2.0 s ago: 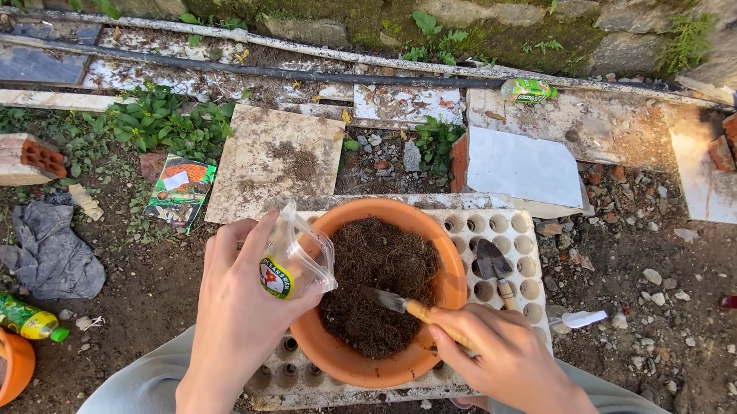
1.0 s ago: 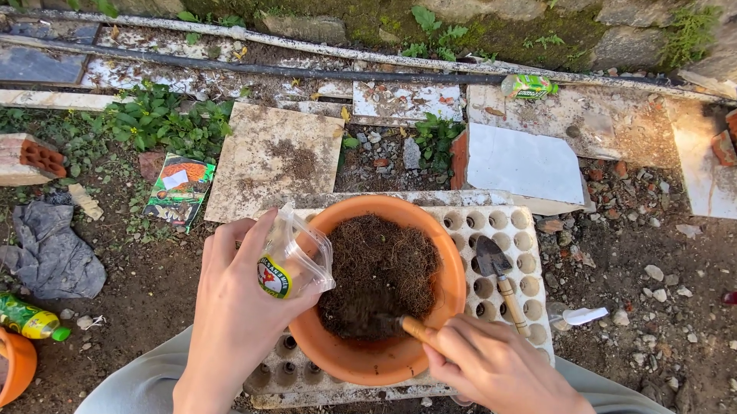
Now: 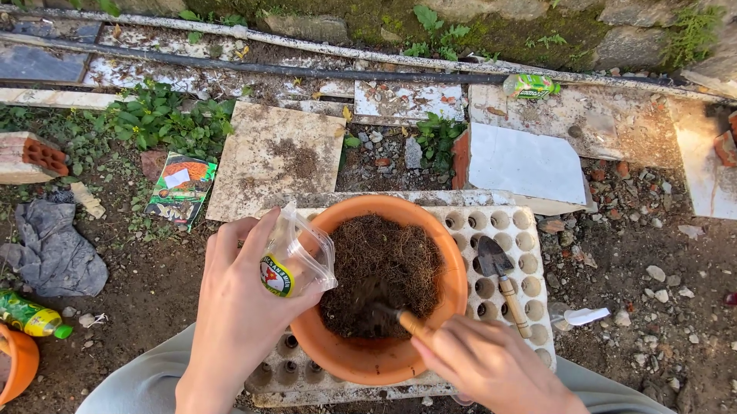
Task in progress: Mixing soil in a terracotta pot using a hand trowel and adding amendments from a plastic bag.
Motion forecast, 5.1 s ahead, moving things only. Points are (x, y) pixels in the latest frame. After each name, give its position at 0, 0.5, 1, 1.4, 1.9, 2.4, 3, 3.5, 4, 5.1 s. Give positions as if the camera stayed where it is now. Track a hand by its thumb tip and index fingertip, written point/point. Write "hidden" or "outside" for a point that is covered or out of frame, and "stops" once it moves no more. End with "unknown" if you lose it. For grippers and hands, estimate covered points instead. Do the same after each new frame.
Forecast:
narrow trowel with wooden handle: (412, 324) (454, 293) (437, 301) (425, 318) (420, 330) (430, 308) (460, 272) (439, 297) (419, 323) (414, 333)
right hand: (432, 345)/(404, 316) (463, 315)/(480, 313) (440, 324)/(437, 299) (436, 333)/(448, 337) (431, 343)/(452, 345) (434, 324)/(459, 332) (471, 296)/(490, 308) (460, 304)/(438, 291) (432, 350)/(424, 342) (421, 363)/(408, 327)

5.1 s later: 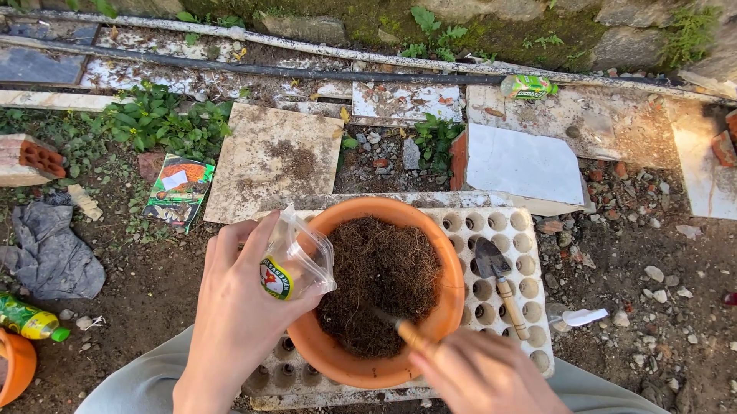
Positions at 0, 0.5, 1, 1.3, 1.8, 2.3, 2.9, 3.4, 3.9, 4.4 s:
narrow trowel with wooden handle: (412, 335) (426, 344) (402, 307) (396, 322) (397, 306) (415, 290) (403, 294) (412, 323) (402, 337) (425, 346)
right hand: (419, 365)/(406, 328) (443, 364)/(438, 363) (429, 334)/(401, 303) (418, 342)/(387, 315) (411, 329)/(392, 302) (431, 308)/(416, 288) (415, 316)/(397, 291) (424, 341)/(432, 343) (413, 353)/(392, 331) (434, 361)/(426, 355)

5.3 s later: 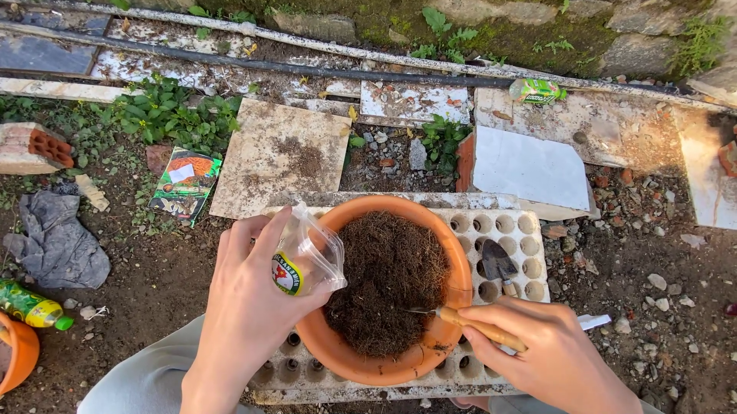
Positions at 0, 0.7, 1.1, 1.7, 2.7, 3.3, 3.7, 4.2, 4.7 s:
clear plastic bag with round label: (304, 255) (305, 256) (305, 256) (305, 258) (312, 270) stops
narrow trowel with wooden handle: (454, 317) (456, 326) (447, 316) (452, 308) (441, 311) (443, 331) (430, 337) (433, 322) (426, 316)
left hand: (321, 283)/(288, 208) (315, 276)/(291, 209) (321, 284)/(291, 211) (320, 284)/(290, 213) (325, 296)/(305, 224) (328, 300)/(307, 225) stops
right hand: (468, 335)/(458, 316) (469, 341)/(460, 329) (462, 325)/(455, 320) (474, 319)/(465, 305) (467, 318)/(458, 300) (466, 337)/(447, 321) (449, 339)/(437, 333) (458, 328)/(445, 308) (455, 330)/(447, 306)

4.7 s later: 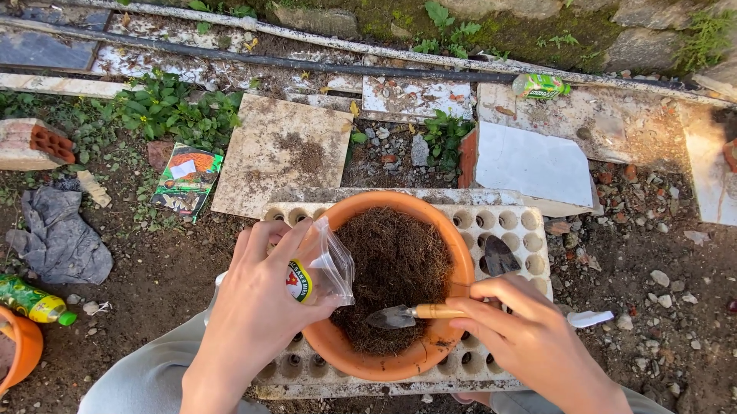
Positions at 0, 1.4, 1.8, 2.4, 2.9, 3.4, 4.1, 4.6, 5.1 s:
clear plastic bag with round label: (314, 269) (313, 272) (300, 292) (300, 253) (308, 260) (309, 261) (309, 261) (307, 262) (278, 242)
narrow trowel with wooden handle: (428, 312) (437, 298) (453, 273) (452, 276) (429, 334) (427, 349) (426, 314) (436, 316) (425, 360)
left hand: (330, 301)/(313, 223) (327, 302)/(309, 225) (340, 320)/(333, 243) (314, 273)/(284, 205) (316, 278)/(295, 211) (323, 284)/(294, 211) (324, 283)/(295, 210) (318, 281)/(295, 212) (310, 265)/(249, 193)
right hand: (457, 326)/(449, 302) (466, 308)/(457, 280) (493, 290)/(495, 266) (487, 293)/(488, 272) (451, 342)/(457, 337) (447, 358)/(438, 350) (449, 326)/(451, 321) (464, 315)/(448, 310) (432, 346)/(464, 374)

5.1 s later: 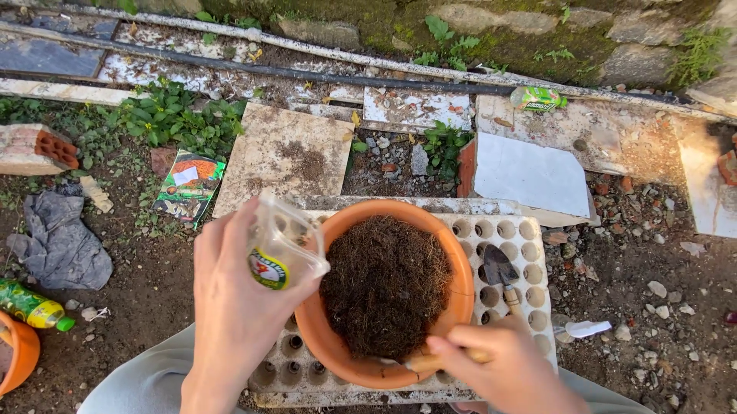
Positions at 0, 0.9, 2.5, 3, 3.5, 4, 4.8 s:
narrow trowel with wooden handle: (425, 362) (401, 351) outside outside outside outside (433, 312)
wide dark trowel with wooden handle: (508, 287) (508, 287) (508, 287) (508, 287) (514, 286) (527, 310) (315, 241)
right hand: (431, 351)/(463, 379) (415, 347)/(404, 341) (542, 344)/(554, 331) (541, 343)/(558, 337) (538, 325)/(549, 334) (556, 343)/(560, 316) (439, 279)/(419, 289)

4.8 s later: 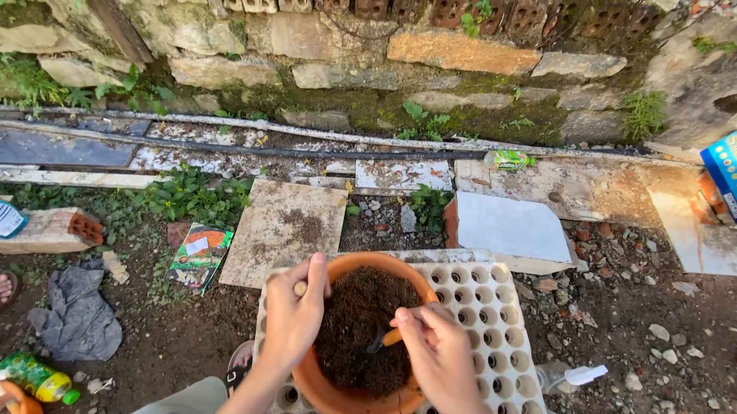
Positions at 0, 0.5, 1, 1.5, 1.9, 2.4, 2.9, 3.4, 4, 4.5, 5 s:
narrow trowel with wooden handle: (391, 337) (322, 328) (344, 364) (350, 358) (349, 352) (347, 345) (346, 338) hidden hidden hidden (395, 292)
left hand: (316, 261)/(322, 299) (293, 254)/(301, 294) (299, 263)/(302, 289) (303, 263)/(303, 288) (298, 261)/(297, 284) (275, 247)/(277, 282) (321, 264)/(320, 291) (290, 255)/(289, 284) (294, 263)/(300, 291) (299, 259)/(303, 287) (288, 256)/(298, 290)
right hand: (401, 313)/(388, 324) (337, 298)/(360, 343) (356, 327)/(392, 364) (367, 315)/(395, 353) (335, 296)/(360, 327) (405, 259)/(407, 289) (379, 315)/(395, 353) (382, 286)/(395, 317) (364, 267)/(377, 285) (393, 280)/(404, 311) (424, 280)/(423, 306)

